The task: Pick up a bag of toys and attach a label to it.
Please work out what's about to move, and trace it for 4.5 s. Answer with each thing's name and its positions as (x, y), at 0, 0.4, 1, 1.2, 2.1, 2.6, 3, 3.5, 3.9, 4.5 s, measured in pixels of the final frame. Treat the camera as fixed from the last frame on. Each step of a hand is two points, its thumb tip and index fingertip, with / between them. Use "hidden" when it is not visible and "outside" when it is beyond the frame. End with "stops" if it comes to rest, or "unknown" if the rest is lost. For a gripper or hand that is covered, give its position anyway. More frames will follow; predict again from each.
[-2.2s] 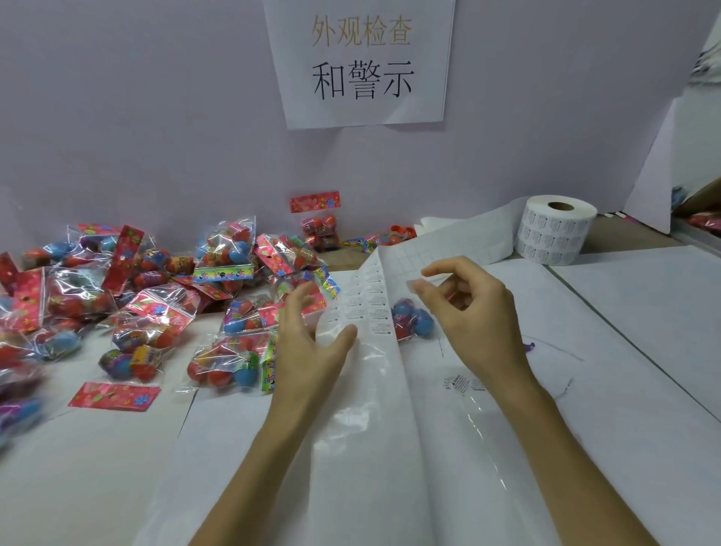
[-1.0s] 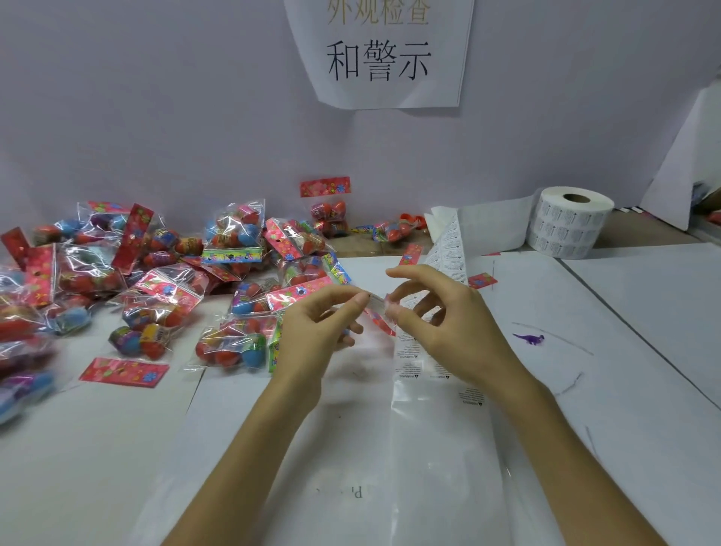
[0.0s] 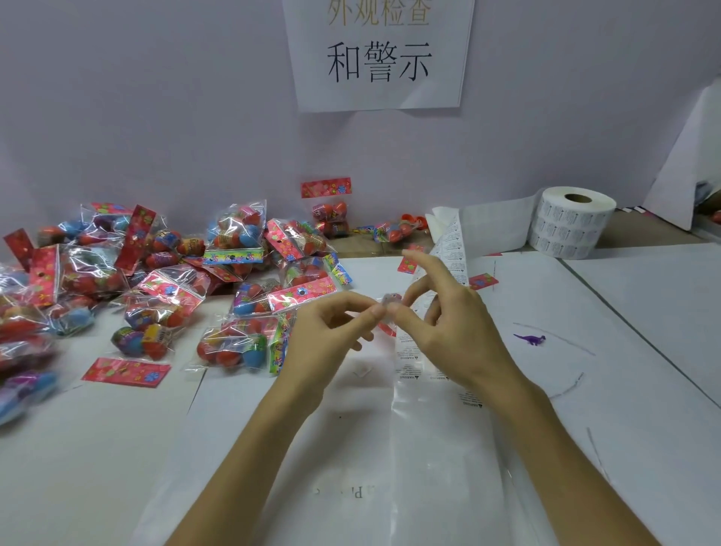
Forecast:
clear bag of toy eggs with red header: (297, 302) (297, 302) (313, 315) (330, 308) (310, 284) (297, 274) (289, 269) (296, 270) stops
small white printed label: (390, 302) (393, 290) (383, 280) (385, 277) (384, 266) (376, 265) (357, 280) (347, 291) stops
left hand: (384, 304)/(389, 308) (372, 308)/(382, 291) (324, 313)/(296, 292) (334, 317)/(309, 281) (281, 280)/(297, 278) (317, 290)/(315, 273) (322, 290)/(311, 273) (332, 289)/(315, 274) (330, 289)/(314, 273) (327, 288)/(301, 274)
right hand: (386, 298)/(393, 263) (395, 293)/(399, 299) (395, 294)/(390, 285) (396, 294)/(391, 282) (396, 292)/(387, 274) (391, 299)/(371, 277) (380, 313)/(352, 293) (362, 323)/(347, 300) stops

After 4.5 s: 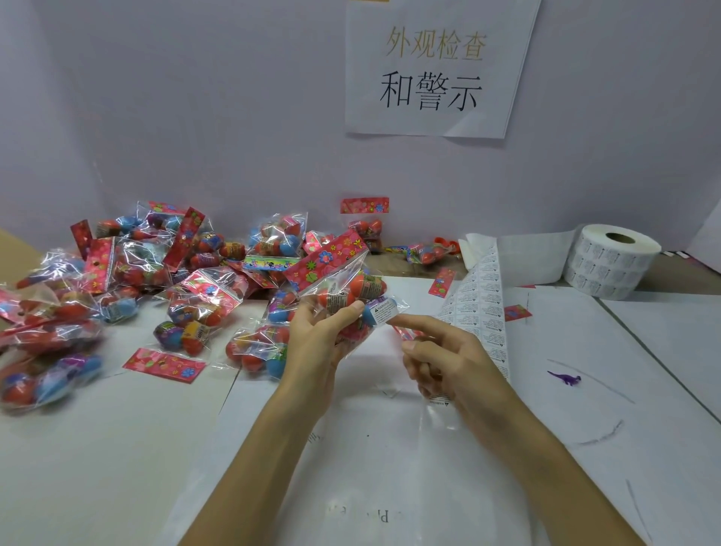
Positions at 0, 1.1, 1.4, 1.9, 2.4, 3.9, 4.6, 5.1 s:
clear bag of toy eggs with red header: (345, 289) (339, 295) (337, 299) (340, 300) (374, 294) (378, 311) (374, 307) (376, 305)
small white printed label: (384, 311) (382, 311) (382, 309) (384, 305) (411, 323) (400, 336) stops
left hand: (365, 304)/(339, 287) (366, 306)/(338, 296) (364, 309)/(346, 296) (366, 305)/(347, 293) (387, 317)/(373, 295) (402, 354)/(383, 307) (396, 329)/(387, 309) (402, 351)/(389, 315)
right hand: (401, 345)/(385, 317) (400, 353)/(383, 312) (399, 356)/(387, 299) (402, 350)/(393, 292) (400, 324)/(416, 294) (403, 326)/(403, 319) (407, 341)/(402, 320) (398, 335)/(406, 312)

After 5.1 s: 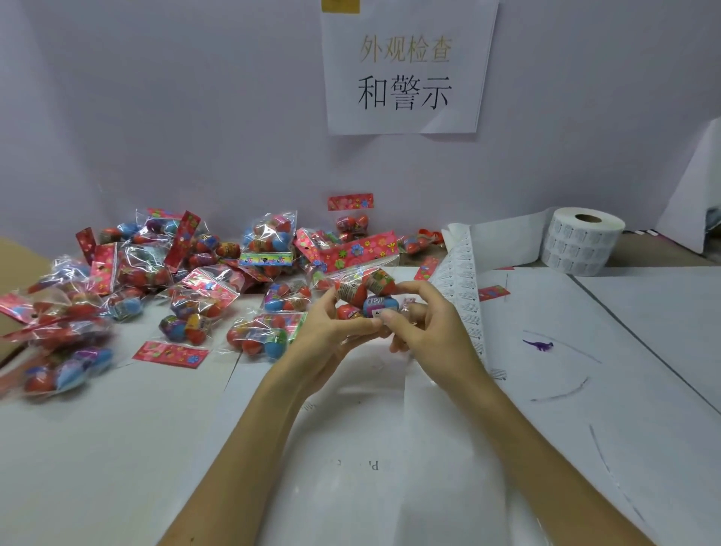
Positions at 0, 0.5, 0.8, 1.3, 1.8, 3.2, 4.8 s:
clear bag of toy eggs with red header: (360, 285) (363, 286) (363, 285) (365, 293) (392, 312) (362, 292) (416, 322)
small white printed label: (382, 313) (383, 317) (384, 319) (385, 323) (408, 347) (388, 313) (389, 347)
left hand: (385, 325)/(374, 295) (392, 314)/(374, 292) (390, 322)/(375, 293) (373, 299)/(373, 298) (401, 318)/(388, 298) (347, 282)/(364, 287) (390, 320)/(387, 294)
right hand: (382, 309)/(387, 289) (393, 315)/(389, 289) (388, 304)/(391, 286) (399, 292)/(389, 296) (407, 289)/(403, 291) (392, 302)/(379, 297) (428, 289)/(426, 286)

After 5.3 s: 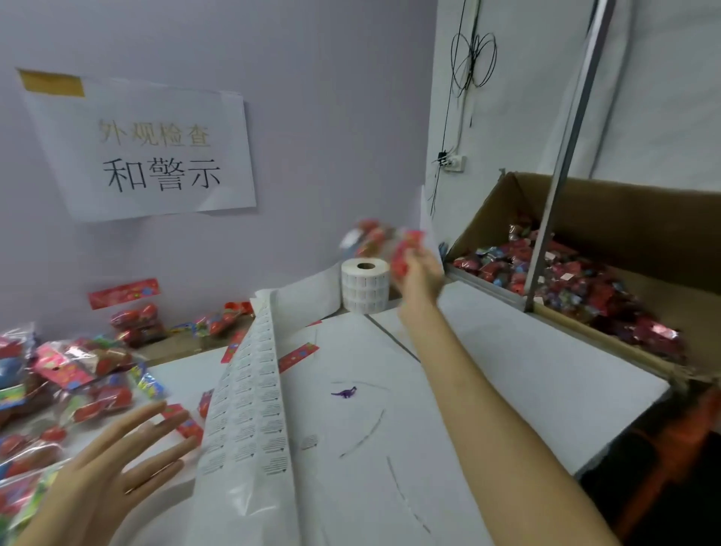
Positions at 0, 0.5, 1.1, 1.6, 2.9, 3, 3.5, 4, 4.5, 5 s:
clear bag of toy eggs with blue-green header: (210, 325) (210, 325) (210, 325) (184, 329) (148, 460) (155, 453) (170, 429) (168, 424) (166, 443) (151, 445)

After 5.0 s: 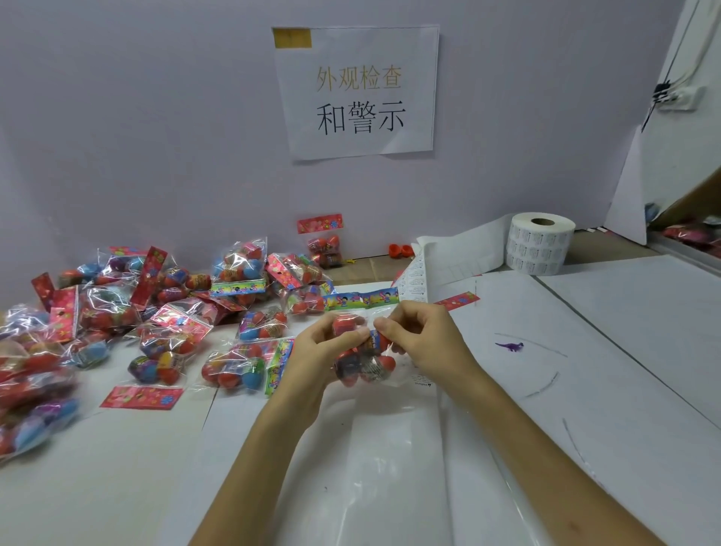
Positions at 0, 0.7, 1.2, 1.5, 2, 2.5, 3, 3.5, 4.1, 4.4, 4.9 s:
clear bag of toy eggs with blue-green header: (364, 338) (301, 324) (291, 347) stops
small white printed label: hidden hidden hidden hidden hidden (405, 302) (385, 302) (370, 329) (379, 328) (377, 327) (372, 316)
long white label backing strip: (398, 394) (386, 361) (394, 345) (384, 339) (384, 341) (393, 356) (392, 372) stops
left hand: (369, 327)/(365, 319) (319, 333)/(267, 294) (384, 339)/(362, 321) (371, 347)/(352, 305) (369, 357)/(359, 298) (384, 378)/(369, 300) (367, 327)/(382, 329) (365, 323)/(369, 319) (365, 315)/(339, 283) (378, 330)/(377, 331) (357, 325)/(368, 302)
right hand: (375, 319)/(384, 335) (402, 324)/(430, 290) (421, 313)/(431, 279) (397, 311)/(393, 298) (374, 328)/(377, 321) (410, 300)/(410, 304) (405, 320)/(392, 285) (378, 332)/(377, 290) (389, 320)/(386, 324) (384, 324)/(376, 325) (380, 315)/(384, 321)

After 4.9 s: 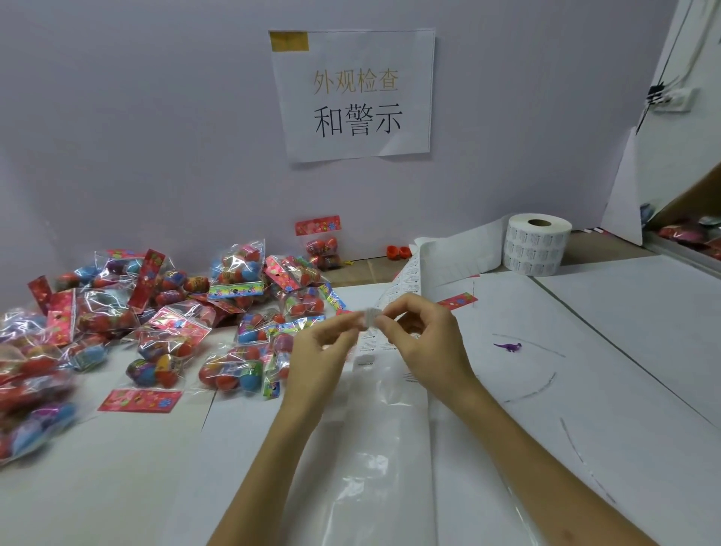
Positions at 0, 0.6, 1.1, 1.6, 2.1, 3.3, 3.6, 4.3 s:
clear bag of toy eggs with blue-green header: (286, 351) (305, 348) (321, 347) (311, 314) (302, 311) (313, 313) (319, 308) (337, 307)
small white printed label: (371, 317) (366, 311) (363, 313) (362, 315) (354, 312) (348, 318) (355, 320) (361, 333)
left hand: (355, 326)/(366, 303) (300, 339)/(275, 324) (322, 337)/(286, 316) (314, 338)/(298, 321) (325, 319)/(309, 308) (331, 322)/(312, 307) (338, 323)/(325, 305) (371, 331)/(349, 304)
right hand: (378, 316)/(383, 322) (377, 318)/(374, 315) (375, 322)/(369, 316) (374, 324)/(367, 319) (374, 332)/(355, 321) (367, 343)/(359, 303) (364, 326)/(369, 301) (370, 317)/(370, 332)

